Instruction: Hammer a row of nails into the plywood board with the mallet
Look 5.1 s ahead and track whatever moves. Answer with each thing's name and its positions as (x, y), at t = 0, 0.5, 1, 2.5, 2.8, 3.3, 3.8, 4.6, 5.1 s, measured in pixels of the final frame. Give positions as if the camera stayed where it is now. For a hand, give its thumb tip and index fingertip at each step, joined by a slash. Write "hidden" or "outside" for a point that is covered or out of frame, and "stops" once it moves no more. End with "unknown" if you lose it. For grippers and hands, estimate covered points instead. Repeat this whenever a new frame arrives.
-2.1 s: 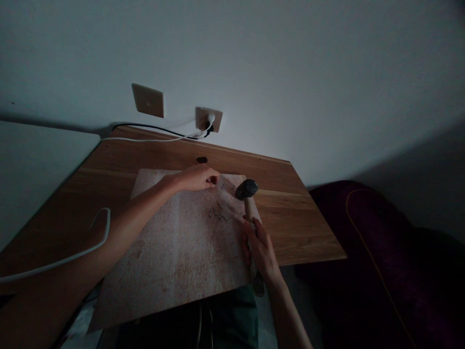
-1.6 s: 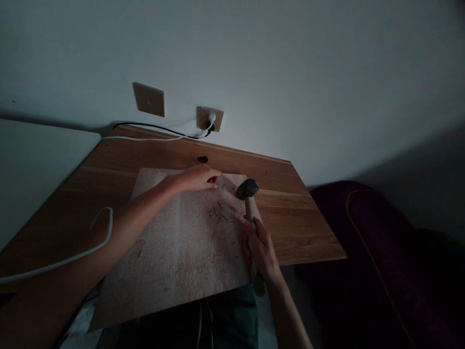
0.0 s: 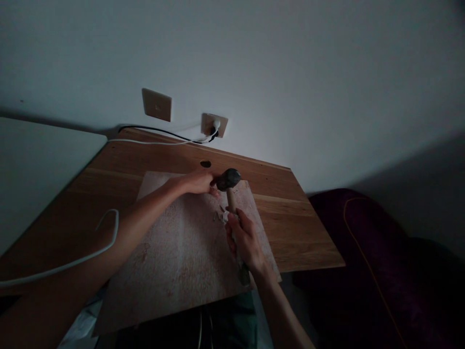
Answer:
dark-headed mallet with wooden handle: (231, 198) (237, 199) (230, 198) (247, 212) stops
left hand: (217, 196)/(218, 189) (216, 191)/(213, 192) (218, 198)/(222, 184) (219, 203)/(221, 202) (217, 210)/(220, 212) (206, 186)/(211, 186) (206, 185)/(208, 186) (206, 189)/(205, 189) (205, 189)/(204, 188)
right hand: (228, 213)/(225, 217) (233, 214)/(230, 214) (227, 212)/(224, 213) (246, 228)/(242, 226) stops

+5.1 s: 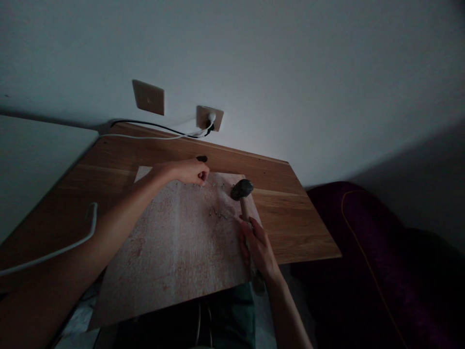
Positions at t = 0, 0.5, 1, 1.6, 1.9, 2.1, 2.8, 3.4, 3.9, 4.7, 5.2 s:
left hand: (202, 184)/(201, 183) (199, 182)/(201, 182) (200, 180)/(204, 182) (194, 182)/(199, 185) (199, 175)/(200, 181) (200, 167)/(203, 174) (199, 188)/(201, 180) (200, 179)/(203, 171) (198, 171)/(197, 173) (200, 170)/(200, 171) (199, 166)/(198, 170)
right hand: (242, 221)/(238, 222) (242, 221)/(240, 228) (242, 221)/(238, 223) (242, 221)/(237, 221) (242, 221)/(237, 222) (242, 221)/(237, 222) (242, 221)/(238, 226) (242, 221)/(241, 232) (243, 221)/(238, 224) (243, 221)/(239, 226) (242, 220)/(240, 230)

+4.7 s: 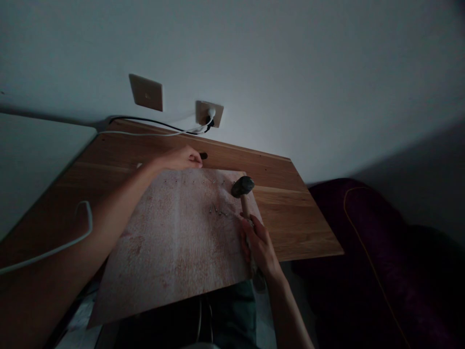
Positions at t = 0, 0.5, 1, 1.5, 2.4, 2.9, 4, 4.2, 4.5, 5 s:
left hand: (200, 167)/(199, 168) (199, 163)/(198, 167) (197, 162)/(196, 163) (199, 169)/(200, 170) (198, 168)/(198, 169) (203, 182)/(206, 167) (203, 172)/(199, 171) (204, 179)/(201, 172) (202, 173)/(200, 170) (199, 169)/(198, 169)

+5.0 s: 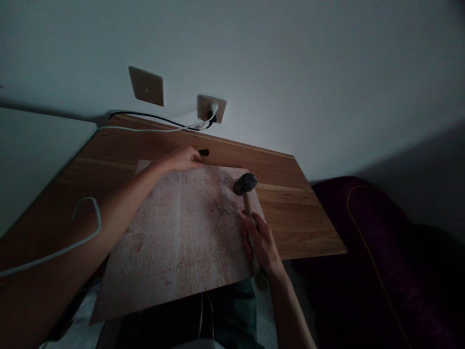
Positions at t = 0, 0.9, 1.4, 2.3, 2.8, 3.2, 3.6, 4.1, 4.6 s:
left hand: (201, 166)/(200, 166) (206, 167)/(205, 168) (206, 176)/(206, 176) (200, 166)/(202, 165) (205, 169)/(207, 173) (205, 174)/(207, 173) (202, 178)/(205, 179) stops

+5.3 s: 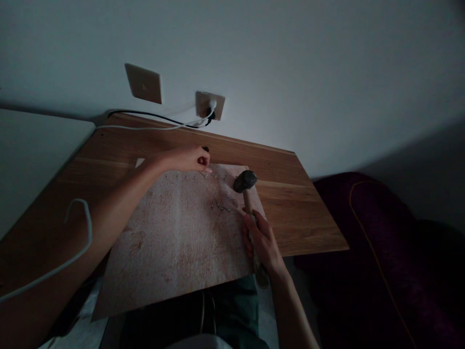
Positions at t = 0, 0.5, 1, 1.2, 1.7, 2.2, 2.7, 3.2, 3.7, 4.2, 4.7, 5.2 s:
dark-headed mallet with wooden handle: (247, 198) (247, 198) (247, 198) (247, 198) (247, 198) (247, 198) (247, 198) (216, 185) (221, 184) (223, 184) (217, 185) (237, 196)
left hand: (210, 173)/(205, 171) (208, 175)/(205, 174) (206, 176)/(207, 176) (208, 176)/(206, 174) (207, 175)/(206, 177) (206, 176)/(204, 177) (206, 183)/(207, 168) (205, 185)/(207, 166) (207, 178)/(205, 177) (205, 176)/(203, 177) (207, 185)/(208, 164) (208, 178)/(206, 177)
right hand: (245, 214)/(240, 215) (246, 213)/(241, 216) (245, 214)/(242, 221) (245, 214)/(243, 222) (245, 213)/(242, 221) (245, 213)/(241, 218) (243, 213)/(239, 210) (213, 200)/(212, 199) (218, 199)/(216, 197) (220, 198)/(218, 195) (214, 199)/(212, 201) (234, 213)/(233, 215)

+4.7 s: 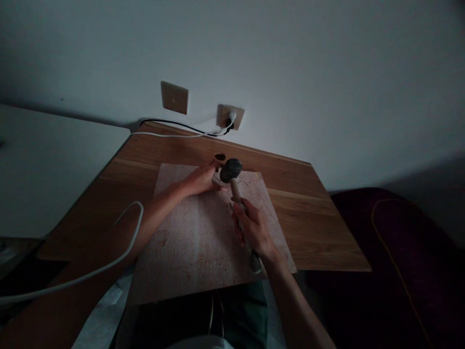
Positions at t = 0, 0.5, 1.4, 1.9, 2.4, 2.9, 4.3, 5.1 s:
dark-headed mallet with wooden handle: (235, 191) (254, 202) (255, 208) stops
left hand: (224, 190)/(225, 170) (226, 184)/(224, 182) (221, 179)/(219, 181) (210, 178)/(212, 180) (209, 176)/(210, 179) (210, 177)/(211, 180) (210, 177)/(210, 180) (215, 180)/(210, 179)
right hand: (232, 204)/(230, 206) (251, 219)/(248, 221) (253, 223)/(251, 233) (253, 223)/(253, 235) (253, 223)/(250, 229) (253, 223)/(252, 236) stops

